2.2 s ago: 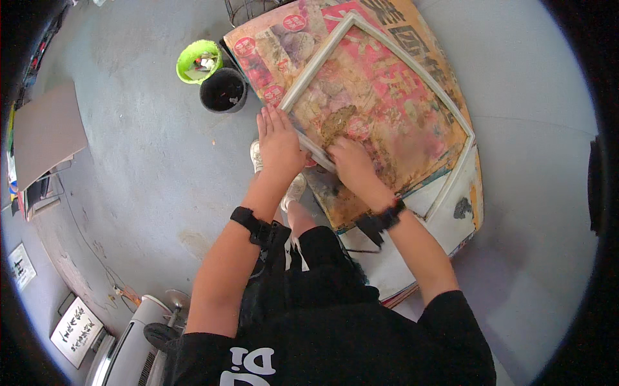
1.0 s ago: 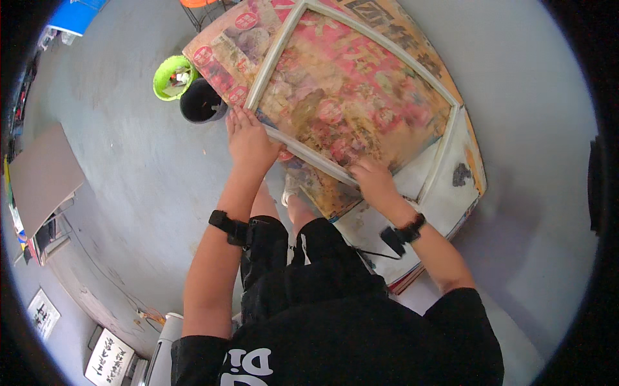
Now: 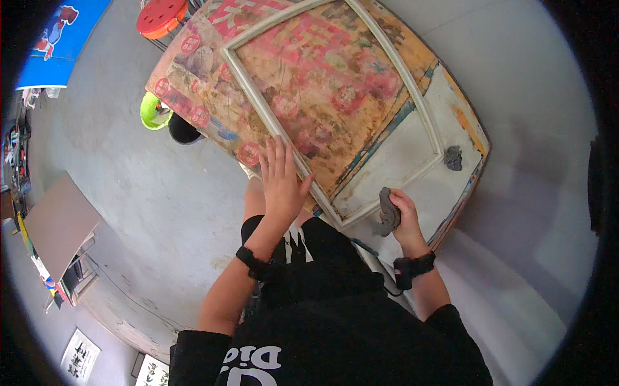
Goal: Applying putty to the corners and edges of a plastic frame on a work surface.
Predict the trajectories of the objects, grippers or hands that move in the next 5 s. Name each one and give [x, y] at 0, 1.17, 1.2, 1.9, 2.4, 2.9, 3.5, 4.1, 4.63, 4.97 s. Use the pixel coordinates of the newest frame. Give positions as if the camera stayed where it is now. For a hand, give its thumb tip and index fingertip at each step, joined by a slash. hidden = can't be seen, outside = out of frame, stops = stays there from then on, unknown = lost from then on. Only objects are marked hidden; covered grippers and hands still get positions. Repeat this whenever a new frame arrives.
off-white rectangular frame: [337, 108] [335, 107] [336, 109] [333, 116] [333, 112] [330, 110] [323, 109] [329, 112] [332, 118] [334, 115]
gray rag: [387, 212] [304, 193] [303, 187] [299, 178] [294, 164] [256, 84] hidden hidden [322, 217] [341, 217]
left hand: [309, 176]/[286, 142] [291, 180]/[282, 148] [290, 181]/[282, 148] [286, 181]/[280, 154] [287, 181]/[280, 155] [291, 180]/[279, 157] [292, 182]/[283, 157] [291, 178]/[282, 154] [289, 175]/[278, 143] [297, 192]/[284, 158]
right hand: [389, 196]/[383, 191] [306, 188]/[303, 183] [305, 184]/[302, 179] [301, 175]/[299, 170] [292, 156]/[292, 153] [262, 89]/[262, 88] [265, 97]/[264, 94] [281, 129]/[281, 127] [326, 222]/[322, 218] [341, 204]/[344, 197]

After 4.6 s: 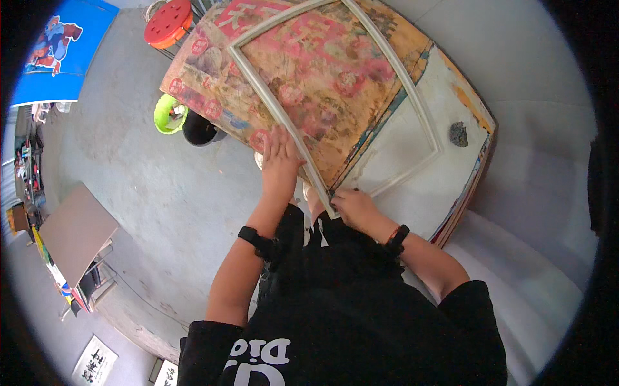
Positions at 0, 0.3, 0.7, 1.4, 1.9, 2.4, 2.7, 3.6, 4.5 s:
off-white rectangular frame: [337, 104] [338, 101] [336, 102] [320, 67] [316, 65] [321, 62] [325, 64] [317, 68] [317, 70]
gray rag: [335, 201] [353, 199] [380, 194] [353, 183] [273, 150] [265, 147] [268, 142] [265, 147] [266, 139]
left hand: [301, 161]/[287, 131] [309, 177]/[294, 144] [323, 188]/[305, 151] [258, 137]/[251, 130] [259, 140]/[257, 138] stops
right hand: [338, 206]/[335, 202] [352, 187]/[355, 180] [376, 182]/[373, 178] [350, 164]/[347, 162] [275, 144]/[274, 140] [269, 147]/[268, 141] [270, 115]/[270, 111] [270, 131]/[269, 128] [269, 120]/[270, 121]

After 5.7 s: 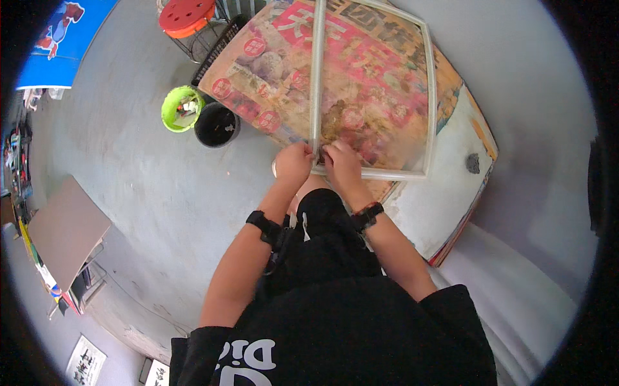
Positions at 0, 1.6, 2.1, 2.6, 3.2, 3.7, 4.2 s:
gray rag: [322, 154] [318, 162] [319, 168] [328, 173] [362, 185] [358, 183] [420, 181]
right hand: [326, 155]/[324, 150] [320, 162]/[318, 158] [324, 171]/[322, 168] [336, 173]/[335, 170] [366, 179]/[365, 173] [362, 177]/[361, 174] [429, 174]/[430, 169]

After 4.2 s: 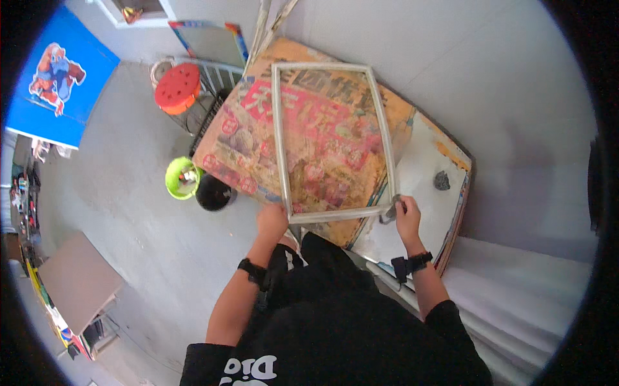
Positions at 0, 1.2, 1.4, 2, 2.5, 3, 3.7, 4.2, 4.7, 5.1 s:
off-white rectangular frame: [334, 142] [356, 132] [420, 82] [337, 153] [346, 160] [361, 167] [353, 172] [353, 172] [344, 158] [307, 153]
gray rag: [390, 211] [401, 233] [398, 229] [402, 238] [427, 232] [429, 239] [392, 234] [391, 221] [432, 233] [428, 243]
left hand: [286, 213]/[284, 208] [320, 194]/[328, 177] [360, 132]/[353, 95] [247, 209]/[247, 205] [279, 224]/[276, 215] [330, 224]/[334, 210] [391, 231]/[395, 208] [364, 234]/[369, 197] [302, 215]/[310, 206] [249, 174]/[245, 158]
right hand: [397, 203]/[398, 198] [410, 227]/[410, 227] [408, 225]/[408, 223] [412, 235]/[413, 235] [438, 235]/[443, 234] [452, 227]/[444, 230] [399, 247]/[398, 225] [398, 230]/[397, 214] [447, 223]/[446, 219] [434, 234]/[437, 231]

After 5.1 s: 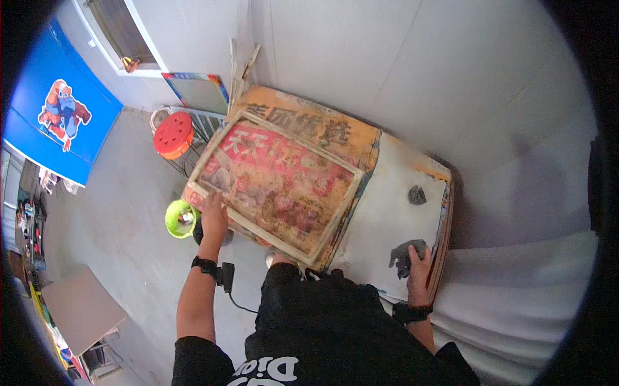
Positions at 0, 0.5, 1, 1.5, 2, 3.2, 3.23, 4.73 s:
gray rag: [406, 257] [367, 246] [359, 200] [351, 202] [352, 204] [349, 214] [354, 210] [337, 229]
left hand: [226, 207]/[221, 193] [289, 249]/[262, 223] [294, 252]/[258, 225] stops
right hand: [411, 246]/[415, 244] [367, 246]/[371, 237] [359, 202]/[358, 191] [354, 207]/[348, 202] [356, 206]/[353, 203] [357, 217]/[351, 213] [358, 215]/[353, 209] [347, 230]/[343, 226]

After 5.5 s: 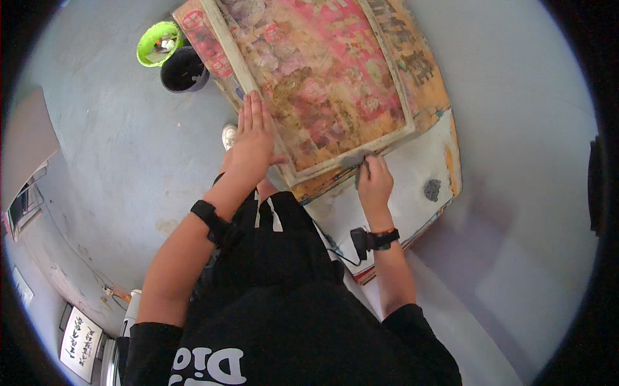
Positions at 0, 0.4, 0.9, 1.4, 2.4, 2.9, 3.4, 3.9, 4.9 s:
off-white rectangular frame: [308, 72] [309, 70] [321, 58] stops
gray rag: [356, 163] [336, 154] [378, 200] [391, 215] [351, 244] [336, 239] [323, 240] [279, 193] [293, 191]
left hand: [282, 158]/[261, 101] [280, 157]/[260, 103] [349, 195]/[365, 175] [389, 196]/[390, 190] [343, 225]/[360, 215] [341, 225]/[358, 220] [293, 230]/[297, 225] [270, 165]/[280, 160] [271, 170]/[276, 166]
right hand: [365, 161]/[366, 156] [341, 165]/[344, 161] [380, 209]/[392, 159] [398, 227]/[409, 214] [353, 257]/[365, 248] [324, 244]/[342, 249] [337, 266]/[347, 256] [261, 189]/[270, 182] [284, 181]/[296, 174]

